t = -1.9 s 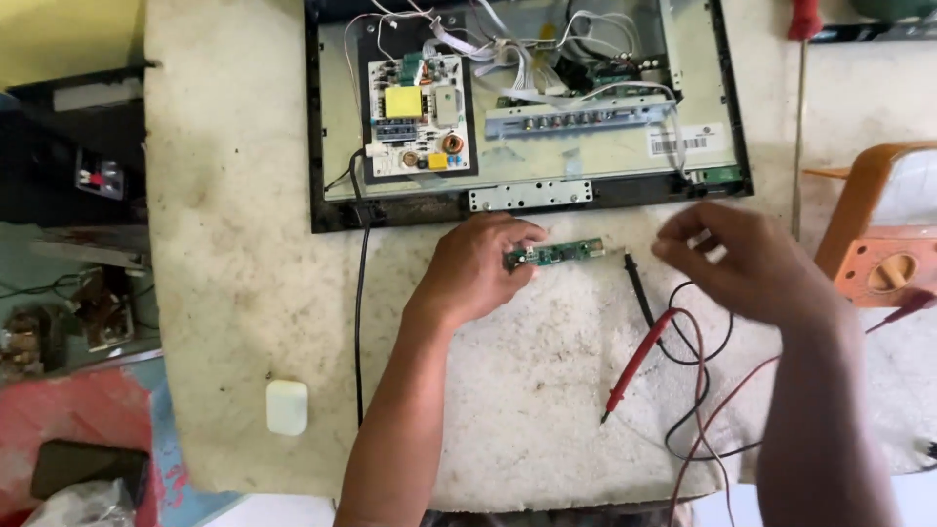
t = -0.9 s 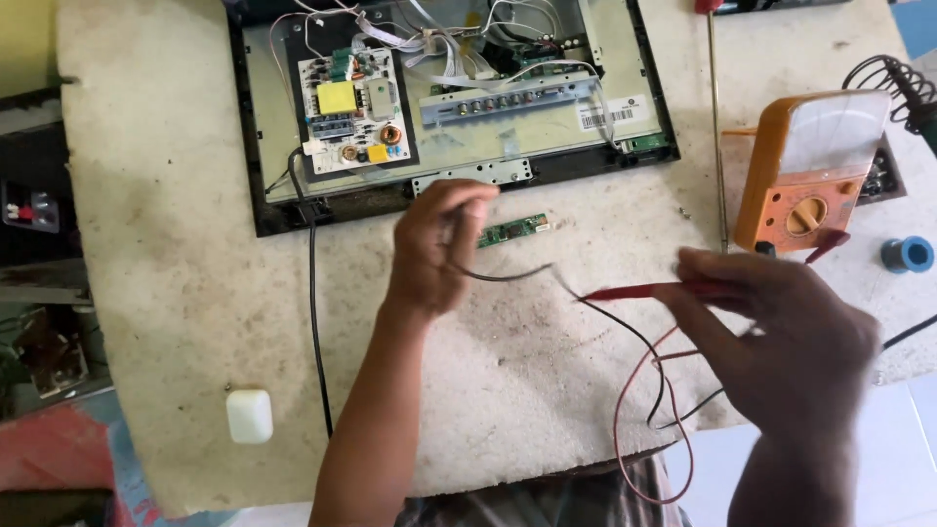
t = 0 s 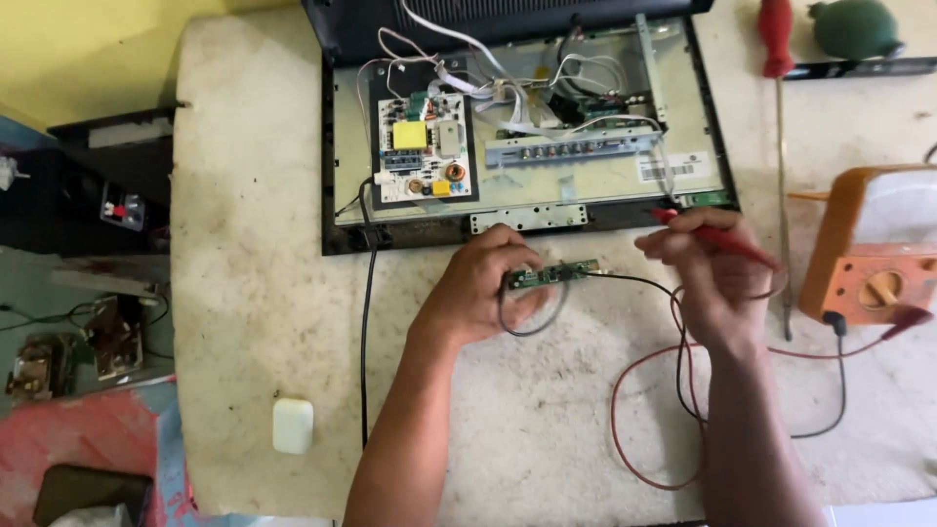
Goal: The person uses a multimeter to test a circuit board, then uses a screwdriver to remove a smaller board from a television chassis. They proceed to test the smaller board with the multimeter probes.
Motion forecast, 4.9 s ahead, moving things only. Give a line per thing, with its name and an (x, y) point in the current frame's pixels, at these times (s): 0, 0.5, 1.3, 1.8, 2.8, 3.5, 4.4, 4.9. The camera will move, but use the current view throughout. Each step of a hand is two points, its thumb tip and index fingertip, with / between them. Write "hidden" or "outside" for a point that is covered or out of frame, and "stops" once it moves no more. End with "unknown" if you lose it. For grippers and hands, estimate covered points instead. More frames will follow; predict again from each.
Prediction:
small green circuit board: (553, 274) (549, 271) (555, 249) stops
black multimeter probe: (507, 284) (513, 298) (527, 259) (482, 265) (487, 268) (494, 262) (468, 256) (476, 246)
red multimeter probe: (713, 236) (675, 249) (631, 239) (623, 233) (649, 284) (616, 294) (612, 301) (554, 312)
left hand: (550, 294)/(541, 271) (534, 291)/(533, 274) (525, 262)/(528, 250) (497, 258)/(507, 253) (519, 262)/(529, 256) (517, 257)/(523, 252) (489, 261)/(497, 258) (497, 250)/(498, 247)
right hand: (646, 241)/(660, 223) (647, 242)/(631, 226) (598, 253)/(609, 246) (604, 242)/(613, 249) (601, 268)/(614, 265) (595, 271)/(589, 264) (591, 283)/(589, 275) (535, 293)/(531, 288)

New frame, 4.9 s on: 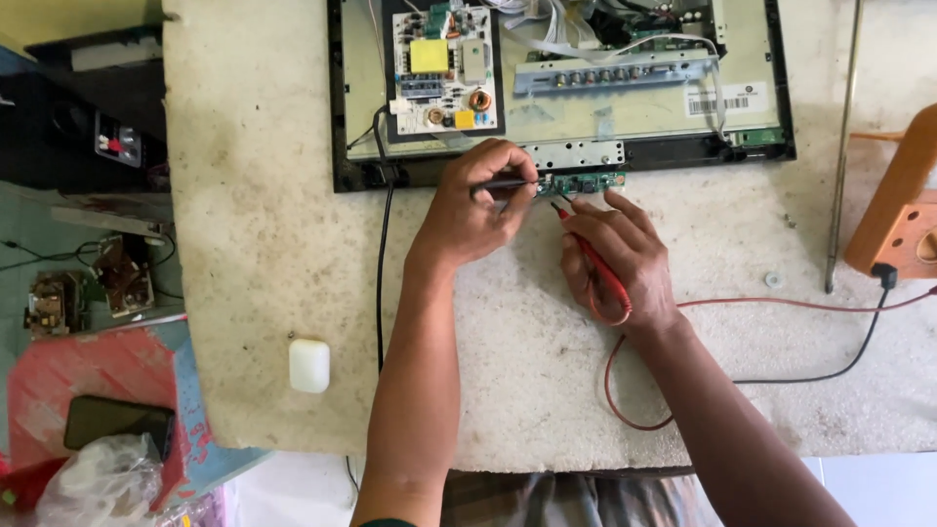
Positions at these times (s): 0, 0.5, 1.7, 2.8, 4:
black multimeter probe: (502, 183) (430, 156) (442, 203) (410, 204) (507, 159)
red multimeter probe: (591, 255) (671, 258) (581, 331) (682, 263) (593, 239)
left hand: (527, 187)/(529, 184) (460, 139)/(443, 138) (467, 216)/(466, 182) (397, 220)/(415, 166) (534, 168)/(531, 163)
right hand: (568, 235)/(564, 230) (636, 235)/(628, 227) (617, 356)/(591, 282) (698, 241)/(685, 219) (569, 226)/(572, 219)

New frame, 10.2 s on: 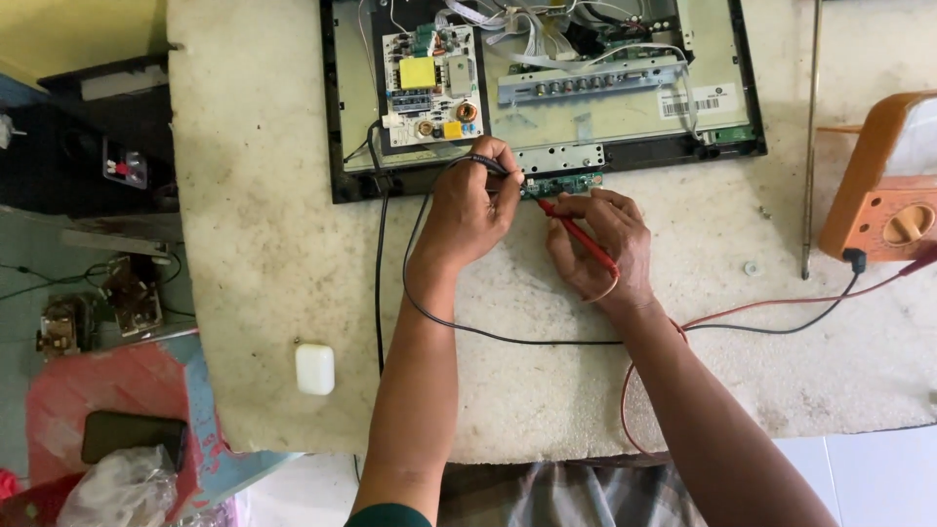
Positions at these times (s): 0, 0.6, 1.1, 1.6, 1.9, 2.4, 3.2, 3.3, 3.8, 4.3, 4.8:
black multimeter probe: (493, 165) (495, 165) (495, 165) (496, 165) (495, 165) (496, 165) (502, 168) (510, 174) stops
left hand: (517, 178)/(511, 174) (519, 178)/(512, 173) (518, 178)/(513, 174) (518, 178)/(513, 174) (517, 179)/(513, 175) (518, 177)/(514, 174) (525, 170)/(519, 174) (534, 173)/(527, 178) stops

